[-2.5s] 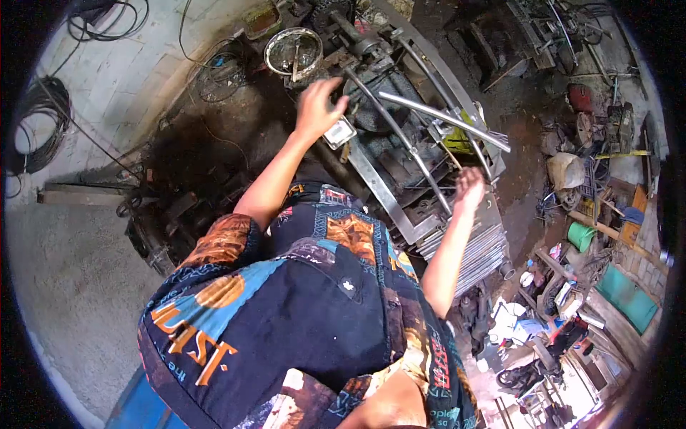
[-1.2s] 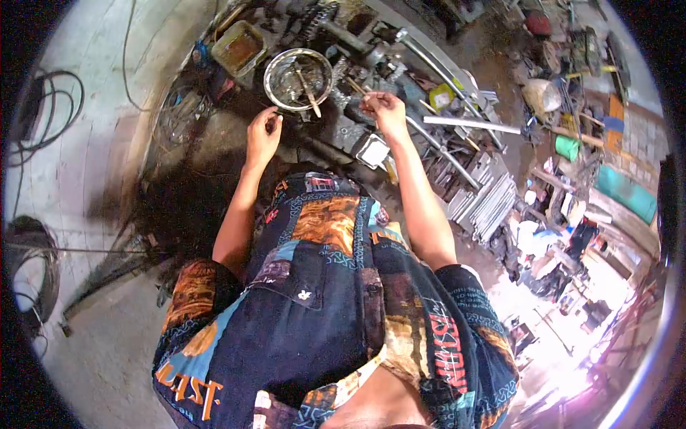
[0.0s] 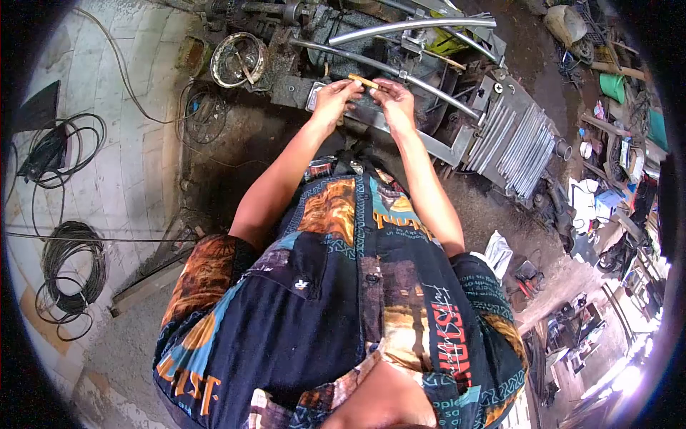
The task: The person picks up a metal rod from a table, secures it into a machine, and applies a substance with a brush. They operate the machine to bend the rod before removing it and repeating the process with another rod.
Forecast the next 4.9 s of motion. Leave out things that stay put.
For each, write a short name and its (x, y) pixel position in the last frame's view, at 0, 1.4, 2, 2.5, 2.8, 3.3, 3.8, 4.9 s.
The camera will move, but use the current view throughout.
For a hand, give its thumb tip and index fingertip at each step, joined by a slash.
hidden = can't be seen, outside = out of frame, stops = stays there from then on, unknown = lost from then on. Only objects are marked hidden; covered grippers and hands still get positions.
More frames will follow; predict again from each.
short brass rod: (363, 80) (362, 77) (381, 39) (379, 38) (378, 38) (376, 37) (378, 38) (383, 40)
left hand: (358, 85)/(359, 85) (358, 80)/(362, 71) (364, 39)/(369, 41) (371, 40)/(380, 38) stops
right hand: (371, 93)/(373, 82) (370, 82)/(371, 76) (389, 45)/(391, 47) (391, 43)/(391, 44) (392, 40)/(388, 41) (389, 40)/(387, 38) (391, 45)/(395, 42) (386, 61)/(393, 41)

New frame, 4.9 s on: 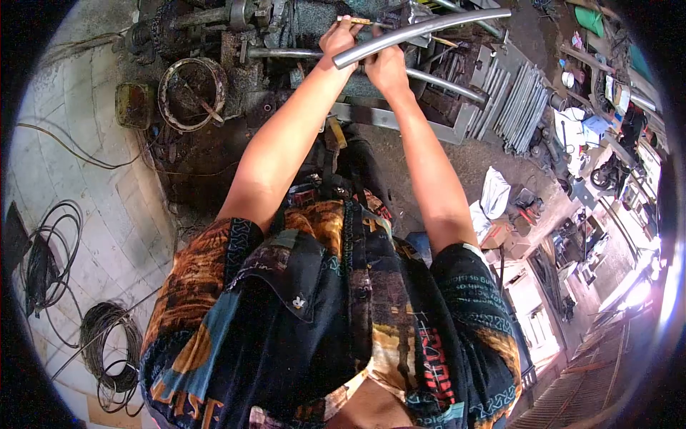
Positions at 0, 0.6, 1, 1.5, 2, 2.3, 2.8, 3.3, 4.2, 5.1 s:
short brass rod: (357, 20) (356, 21) (355, 20) (355, 22) (354, 21) (350, 21) (379, 95) (373, 98) (249, 106) (234, 113)
left hand: (343, 17)/(349, 18) (343, 17)/(348, 17) (339, 17)/(345, 17) (342, 17)/(346, 18) (341, 18)/(347, 19) (344, 17)/(349, 18) (313, 14)/(349, 23) (249, 84)/(285, 74) (180, 189)/(193, 163) (222, 128)/(238, 119)
right hand: (369, 50)/(374, 23) (361, 58)/(370, 33) (360, 56)/(369, 28) (358, 57)/(374, 30) (364, 44)/(373, 22) (359, 29)/(363, 19) (385, 104)/(390, 97) (373, 107)/(378, 101) (260, 112)/(265, 98) (397, 114)/(398, 107)

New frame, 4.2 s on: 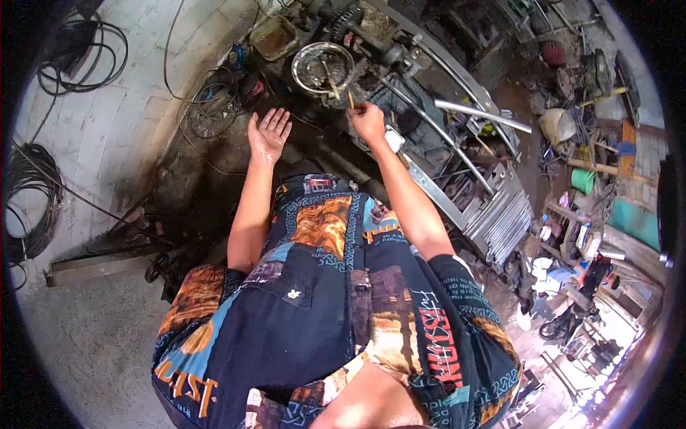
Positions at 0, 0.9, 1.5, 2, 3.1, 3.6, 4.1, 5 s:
long brass rod: (469, 137) (469, 137) (469, 137) (469, 137) (469, 137) (454, 122) (442, 108) (437, 103)
wooden-handled switch lever: (404, 146) (404, 146) (390, 154) (381, 159) (390, 182) stops
left hand: (256, 113)/(276, 108) (325, 99)/(333, 105) (401, 155)/(387, 154) (380, 169)/(367, 168) (443, 116)/(436, 111) (441, 107)/(431, 104) (434, 96)/(423, 97) (433, 93)/(422, 95)
right hand: (351, 111)/(357, 107) (432, 162)/(433, 159) (455, 158)/(454, 154) (467, 172)/(463, 169) (480, 117)/(478, 112) (475, 114)/(466, 112) (463, 110)/(458, 108) (466, 109)/(458, 107)

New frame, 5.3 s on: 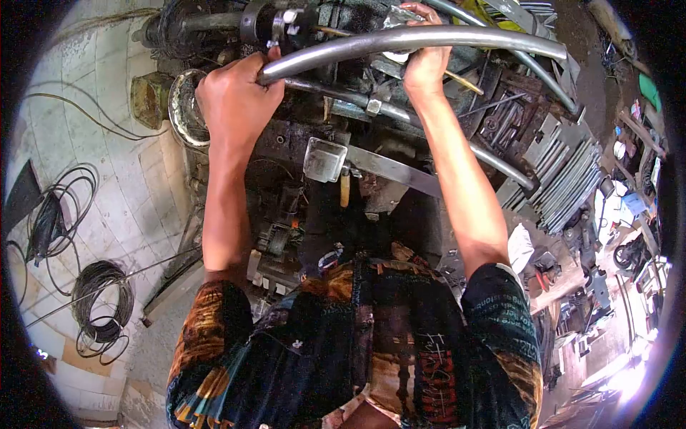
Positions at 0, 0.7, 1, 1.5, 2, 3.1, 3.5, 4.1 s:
steel T-bar clamp handle: (402, 40) (398, 37) (395, 50) (390, 42) (386, 50) (372, 50) (369, 50) (390, 35)
long brass rod: (348, 35) (342, 33) (361, 37) (343, 33) (361, 35) (353, 29) (351, 29) (380, 52)
left hand: (280, 54)/(259, 73) (278, 54)/(261, 69) (284, 52)/(262, 75) (274, 53)/(256, 80) (266, 55)/(256, 78) (250, 65)/(247, 86) (247, 59)/(244, 84) (269, 73)/(265, 64)
right hand: (422, 23)/(406, 18) (423, 21)/(407, 7) (430, 24)/(411, 32) (422, 21)/(400, 20) (409, 21)/(397, 5) (401, 21)/(388, 11) (397, 20)/(387, 9) (408, 14)/(407, 2)

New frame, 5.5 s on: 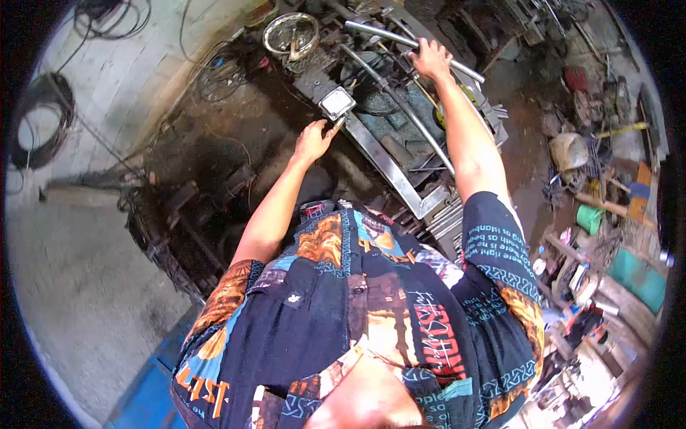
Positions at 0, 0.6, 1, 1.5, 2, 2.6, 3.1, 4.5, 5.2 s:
left hand: (331, 131)/(325, 121) (338, 138)/(335, 134) (335, 138)/(332, 135) (333, 134)/(330, 131) stops

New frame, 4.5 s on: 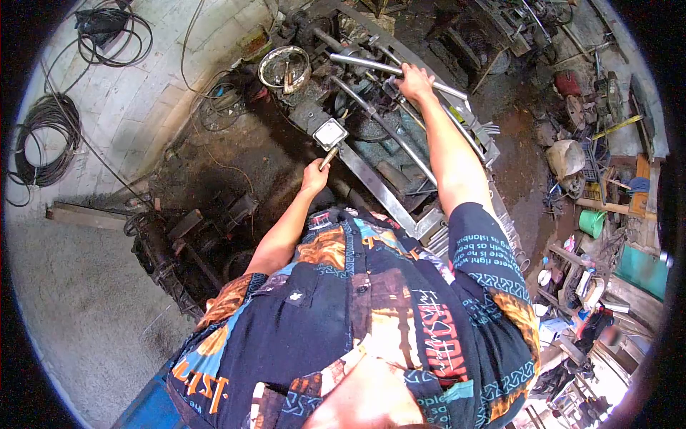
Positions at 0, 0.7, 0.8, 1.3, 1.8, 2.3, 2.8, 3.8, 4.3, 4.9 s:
steel T-bar clamp handle: (400, 72) (400, 72) (400, 73) (401, 71) (413, 78) stops
red-handled brush: (286, 76) (286, 76) (286, 76) (286, 76) (286, 76) (290, 74) (294, 84) (308, 96) (372, 95) (369, 97)
left hand: (328, 163)/(324, 160) (328, 163)/(324, 160) (329, 163)/(324, 160) (316, 160)/(311, 156) (274, 118)/(272, 116) (262, 123)/(260, 119) (272, 110)/(270, 107) (280, 113)/(279, 110) (285, 118)/(285, 112) (292, 121)/(292, 115)
right hand: (395, 82)/(402, 70) (396, 82)/(404, 70) (396, 82)/(403, 70) (393, 85)/(407, 66) (310, 89)/(315, 77) (292, 90)/(297, 84) (293, 99)/(302, 96) (311, 106)/(314, 112) (364, 103)/(359, 108) (360, 105)/(357, 111)

